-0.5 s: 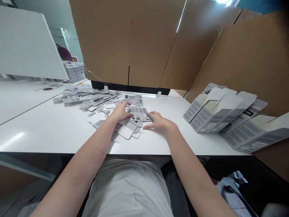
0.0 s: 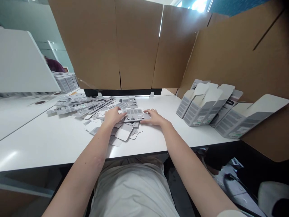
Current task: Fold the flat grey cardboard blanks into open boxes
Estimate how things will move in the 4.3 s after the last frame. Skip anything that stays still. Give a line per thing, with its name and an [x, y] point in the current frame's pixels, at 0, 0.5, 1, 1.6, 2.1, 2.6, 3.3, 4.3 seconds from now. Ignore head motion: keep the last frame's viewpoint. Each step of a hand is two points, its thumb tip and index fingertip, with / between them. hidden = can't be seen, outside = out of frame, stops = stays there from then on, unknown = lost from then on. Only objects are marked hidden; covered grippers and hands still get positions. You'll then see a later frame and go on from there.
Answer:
grey printed cardboard box blank: [134, 115] [145, 96] [125, 101] [126, 109] [128, 109] [128, 109] [131, 109] [135, 108]
left hand: [127, 113]/[121, 111] [123, 98]/[119, 98] [135, 103]/[130, 103] [124, 98]/[126, 102] [125, 99]/[133, 106] [126, 100]/[132, 105] [130, 101]/[136, 109] [137, 109]/[143, 112]
right hand: [140, 123]/[143, 113] [147, 104]/[147, 113] [137, 114]/[142, 120] [138, 116]/[132, 116] [132, 120]/[133, 114] [136, 117]/[132, 113] [138, 116]/[134, 111] [139, 116]/[138, 107]

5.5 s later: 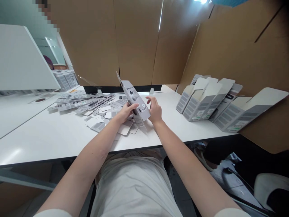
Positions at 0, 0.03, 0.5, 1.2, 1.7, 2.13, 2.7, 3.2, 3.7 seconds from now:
grey printed cardboard box blank: [135, 102] [135, 102] [134, 101] [128, 102] [130, 104] [132, 107] [131, 110] [133, 113] [132, 112]
left hand: [139, 103]/[138, 102] [139, 103]/[137, 102] [139, 102]/[136, 102] [133, 99]/[128, 98] [138, 104]/[133, 102] [137, 103]/[133, 102] [135, 102]/[131, 101] [133, 101]/[131, 101] [133, 100]/[129, 101]
right hand: [144, 107]/[145, 99] [144, 107]/[145, 99] [145, 106]/[147, 99] [143, 100]/[145, 99] [134, 109]/[139, 102] [133, 112]/[136, 105] [134, 108]/[135, 108] [134, 107]/[136, 110] [134, 107]/[136, 110]

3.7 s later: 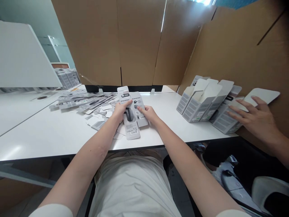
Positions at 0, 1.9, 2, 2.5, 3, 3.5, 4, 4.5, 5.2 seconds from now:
grey printed cardboard box blank: [133, 112] [131, 104] [129, 103] [128, 103] [133, 104] [134, 103] [135, 103] [129, 103] [132, 105]
left hand: [134, 100]/[130, 100] [130, 95]/[133, 101] [128, 94]/[132, 100] [125, 94]/[129, 100] [134, 98]/[136, 102] [135, 98]/[136, 102] [135, 98]/[137, 102] [128, 97]/[130, 100] [133, 99]/[134, 103]
right hand: [135, 107]/[136, 110] [136, 105]/[135, 101] [136, 106]/[135, 103] [132, 118]/[133, 106] [136, 114]/[137, 101] [137, 114]/[138, 100] [137, 114]/[138, 100] [133, 115]/[138, 101] [133, 115]/[137, 101]

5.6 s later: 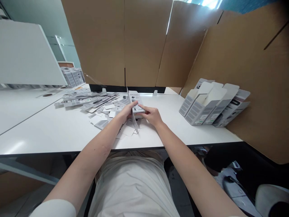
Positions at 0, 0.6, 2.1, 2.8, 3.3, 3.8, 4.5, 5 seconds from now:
grey printed cardboard box blank: [136, 107] [137, 106] [137, 105] [133, 99] [137, 100] [135, 100] [127, 96] [127, 96]
left hand: [139, 101]/[140, 106] [140, 101]/[141, 106] [140, 102]/[140, 108] [133, 93]/[136, 98] [136, 95]/[139, 99] [141, 100]/[139, 102] [131, 94]/[130, 96] [131, 94]/[130, 95]
right hand: [137, 114]/[137, 106] [138, 113]/[139, 108] [142, 112]/[142, 111] [140, 107]/[145, 112] [143, 105]/[148, 111] [146, 106]/[144, 107] [146, 105]/[147, 103] [147, 105]/[148, 103]

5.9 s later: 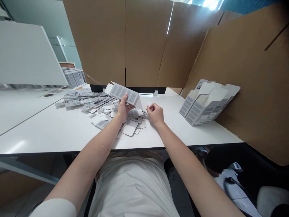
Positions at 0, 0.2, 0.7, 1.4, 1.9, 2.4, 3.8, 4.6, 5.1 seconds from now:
open grey cardboard box: [222, 104] [222, 104] [222, 104] [222, 104] [222, 104] [222, 104] [263, 123] [251, 115] [251, 118]
open grey cardboard box: [189, 104] [189, 104] [189, 104] [189, 104] [189, 104] [194, 101] [204, 107] stops
left hand: [128, 93]/[129, 94] [130, 93]/[132, 95] [124, 92]/[128, 95] [122, 92]/[128, 94] [124, 92]/[129, 95] [124, 92]/[129, 95] [126, 92]/[130, 95] stops
right hand: [147, 107]/[150, 111] [148, 108]/[151, 111] [147, 104]/[149, 110] [144, 104]/[145, 110] [153, 97]/[145, 102] [182, 96]/[185, 94] [217, 118]/[215, 120] [235, 120]/[256, 129] unknown

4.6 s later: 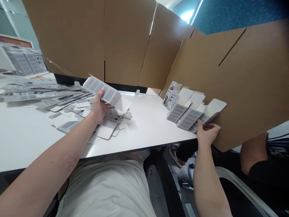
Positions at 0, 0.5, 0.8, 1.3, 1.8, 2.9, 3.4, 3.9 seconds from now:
grey printed cardboard box blank: [106, 93] [106, 93] [99, 91] [102, 92] [101, 93] [109, 97] [107, 96] [110, 97]
left hand: [105, 89]/[110, 93] [105, 88]/[110, 93] [102, 89]/[104, 91] [105, 90]/[104, 93] [103, 90]/[104, 94] unknown

